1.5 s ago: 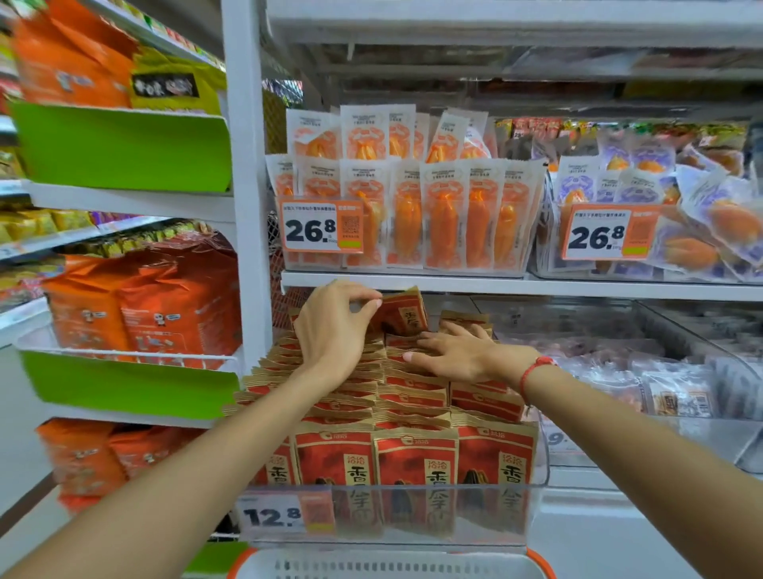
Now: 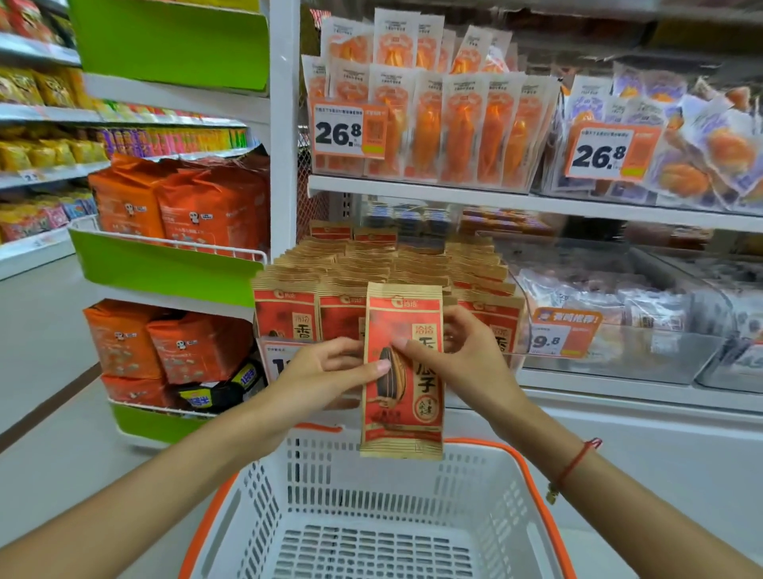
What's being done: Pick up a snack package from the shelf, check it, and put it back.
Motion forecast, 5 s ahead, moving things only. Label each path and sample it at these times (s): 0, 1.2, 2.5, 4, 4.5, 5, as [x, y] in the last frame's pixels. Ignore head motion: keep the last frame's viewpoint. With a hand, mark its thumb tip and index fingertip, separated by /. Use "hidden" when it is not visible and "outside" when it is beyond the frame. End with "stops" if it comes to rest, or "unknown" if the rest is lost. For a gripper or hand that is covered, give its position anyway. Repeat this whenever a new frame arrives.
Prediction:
red and tan sunflower seed packet: [403, 370] [371, 320] [382, 324] [370, 304] [384, 314] [407, 322]
left hand: [392, 361]/[387, 348] [353, 318]/[354, 305] [374, 336]/[371, 309] [344, 311]/[338, 291] [391, 351]/[378, 313] [372, 330]/[364, 290]
right hand: [397, 341]/[416, 316] [387, 353]/[389, 320] [363, 382]/[396, 326] [409, 331]/[405, 299] [373, 382]/[401, 280] [463, 357]/[403, 341]

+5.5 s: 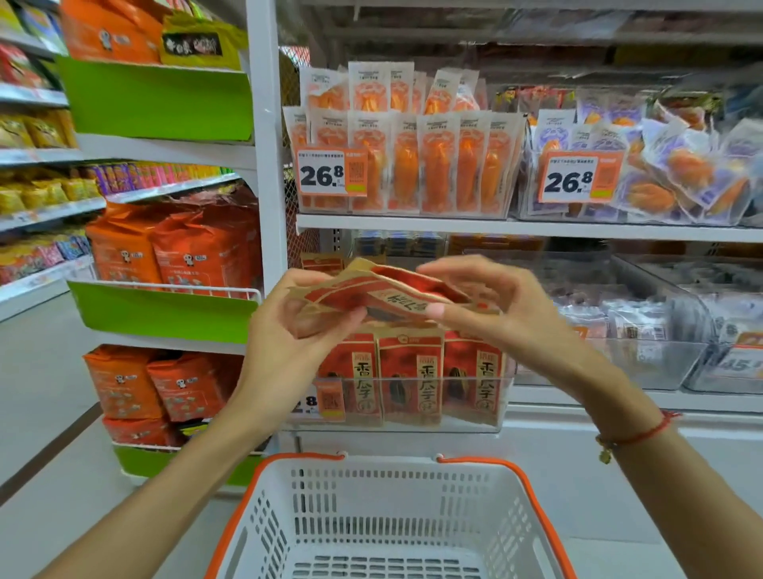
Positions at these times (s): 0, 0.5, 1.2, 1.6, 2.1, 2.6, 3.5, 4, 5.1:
red and tan sunflower seed packet: [379, 293] [408, 240] [401, 253] [410, 261] [402, 267] [407, 273] stops
red and tan sunflower seed packet: [472, 376] [472, 376] [472, 376] [472, 376] [472, 376] [472, 376] [472, 376] [472, 376] [489, 327]
left hand: [365, 317]/[346, 284] [388, 238]/[392, 229] [381, 243]/[378, 237] [393, 244]/[387, 257] [389, 267]/[393, 245] [400, 269]/[399, 264] [414, 288]/[419, 278] [410, 353]/[419, 315] [436, 352]/[428, 302]
right hand: [429, 306]/[416, 270] [440, 237]/[440, 227] [423, 248]/[423, 245] [423, 260]/[432, 246] [411, 273]/[412, 257] [408, 272]/[411, 281] [440, 298]/[426, 290] [456, 331]/[455, 316] [497, 298]/[508, 306]

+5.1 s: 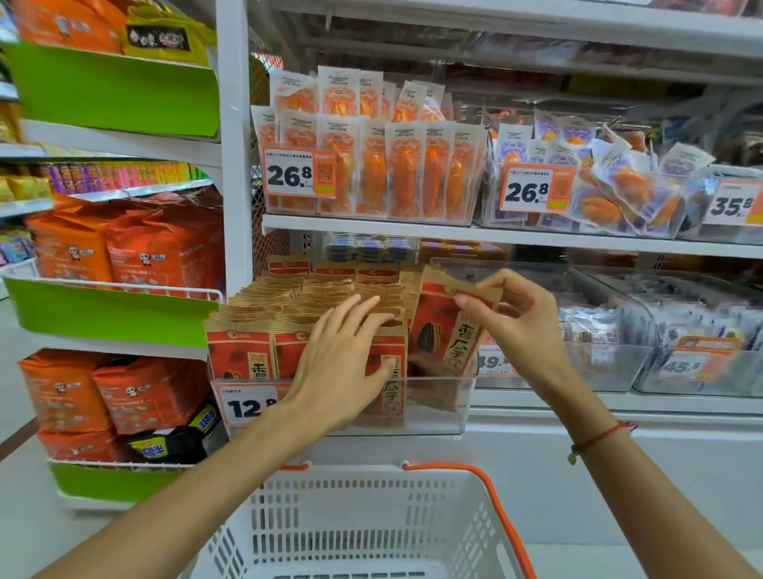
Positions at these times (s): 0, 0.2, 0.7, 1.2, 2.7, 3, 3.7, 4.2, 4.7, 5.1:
red and tan sunflower seed packet: [449, 325] [465, 307] [402, 403] [369, 414] [341, 357] [355, 371] [328, 373] [357, 410] [365, 391] [324, 351]
left hand: [399, 352]/[392, 302] [437, 355]/[395, 290] [387, 398]/[382, 383] [354, 405]/[358, 397] [318, 357]/[323, 345] [326, 367]/[309, 346] [330, 375]/[341, 364] [344, 402]/[346, 386] [335, 383]/[343, 373] [301, 357]/[309, 350]
right hand: [458, 297]/[468, 305] [477, 251]/[481, 258] [410, 326]/[407, 327] [400, 352]/[387, 364] [357, 410]/[353, 371] [349, 430]/[343, 373] [337, 410]/[372, 340] [376, 343]/[389, 360] [388, 335]/[406, 352] [347, 392]/[360, 324]

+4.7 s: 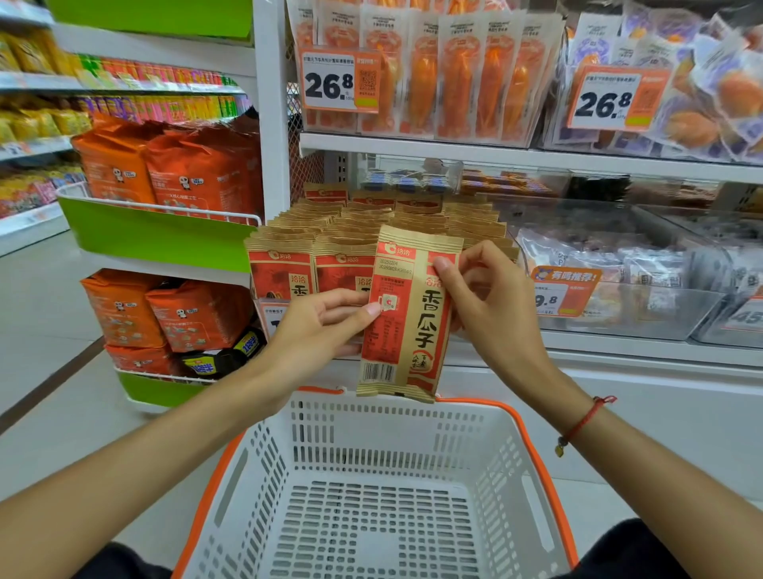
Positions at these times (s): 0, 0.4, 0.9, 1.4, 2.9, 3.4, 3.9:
red and tan sunflower seed packet: [409, 314] [366, 272] [388, 275] [473, 287] [517, 243] [502, 298] [492, 294]
left hand: [378, 304]/[386, 296] [344, 276]/[351, 271] [394, 305]/[392, 286] [413, 291]/[417, 264] [476, 225]/[470, 210] [468, 273]/[479, 244] [466, 246]/[460, 228]
right hand: [436, 257]/[454, 277] [389, 314]/[404, 246] [385, 336]/[404, 255] [524, 353]/[447, 325] [505, 283]/[523, 269] [510, 278]/[506, 251] [498, 239]/[506, 232]

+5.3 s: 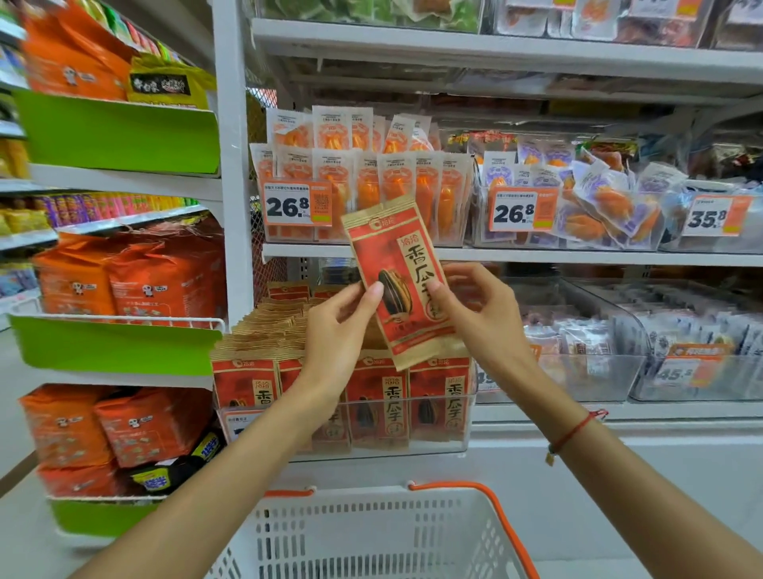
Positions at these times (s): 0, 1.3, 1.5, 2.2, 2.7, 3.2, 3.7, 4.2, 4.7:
red and tan sunflower seed packet: [403, 282] [367, 446] [365, 447] [361, 452] [361, 427] [369, 425] [352, 457] [353, 479] [322, 420]
left hand: [383, 285]/[394, 277] [343, 436]/[354, 429] [340, 437]/[351, 431] [340, 439]/[348, 433] [335, 428]/[347, 416] [364, 416]/[360, 405] [336, 444]/[354, 419] [335, 459]/[351, 437] [302, 410]/[315, 387]
right hand: [431, 279]/[433, 273] [385, 405]/[377, 431] [382, 407]/[375, 432] [380, 413]/[375, 442] [371, 443]/[360, 420] [358, 466]/[376, 423] [375, 430]/[373, 405] [375, 432]/[376, 426] [354, 470]/[338, 399]

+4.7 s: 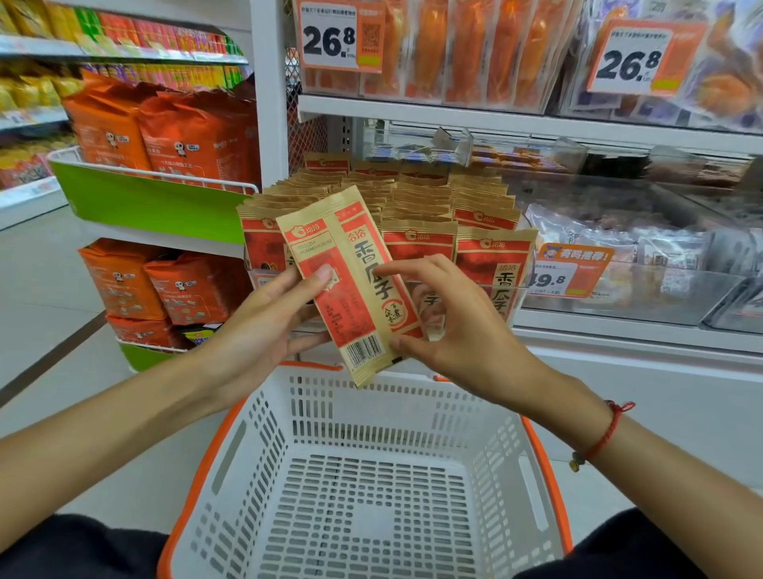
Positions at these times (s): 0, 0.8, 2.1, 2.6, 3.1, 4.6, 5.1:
red and tan sunflower seed packet: [354, 284] [457, 172] [491, 214] [493, 217] hidden hidden hidden
red and tan sunflower seed packet: hidden hidden hidden hidden [494, 206] [404, 281] [424, 325]
left hand: [333, 271]/[349, 252] [444, 188]/[436, 159] [470, 175]/[473, 168] [471, 212]/[481, 225] [439, 174]/[448, 166] [384, 262]/[397, 253] [400, 270]/[406, 261]
right hand: [384, 340]/[373, 265] [489, 244]/[448, 191] [508, 208]/[501, 212] [519, 190]/[516, 194] [515, 195]/[512, 194] [401, 255]/[409, 237] [438, 233]/[425, 283]

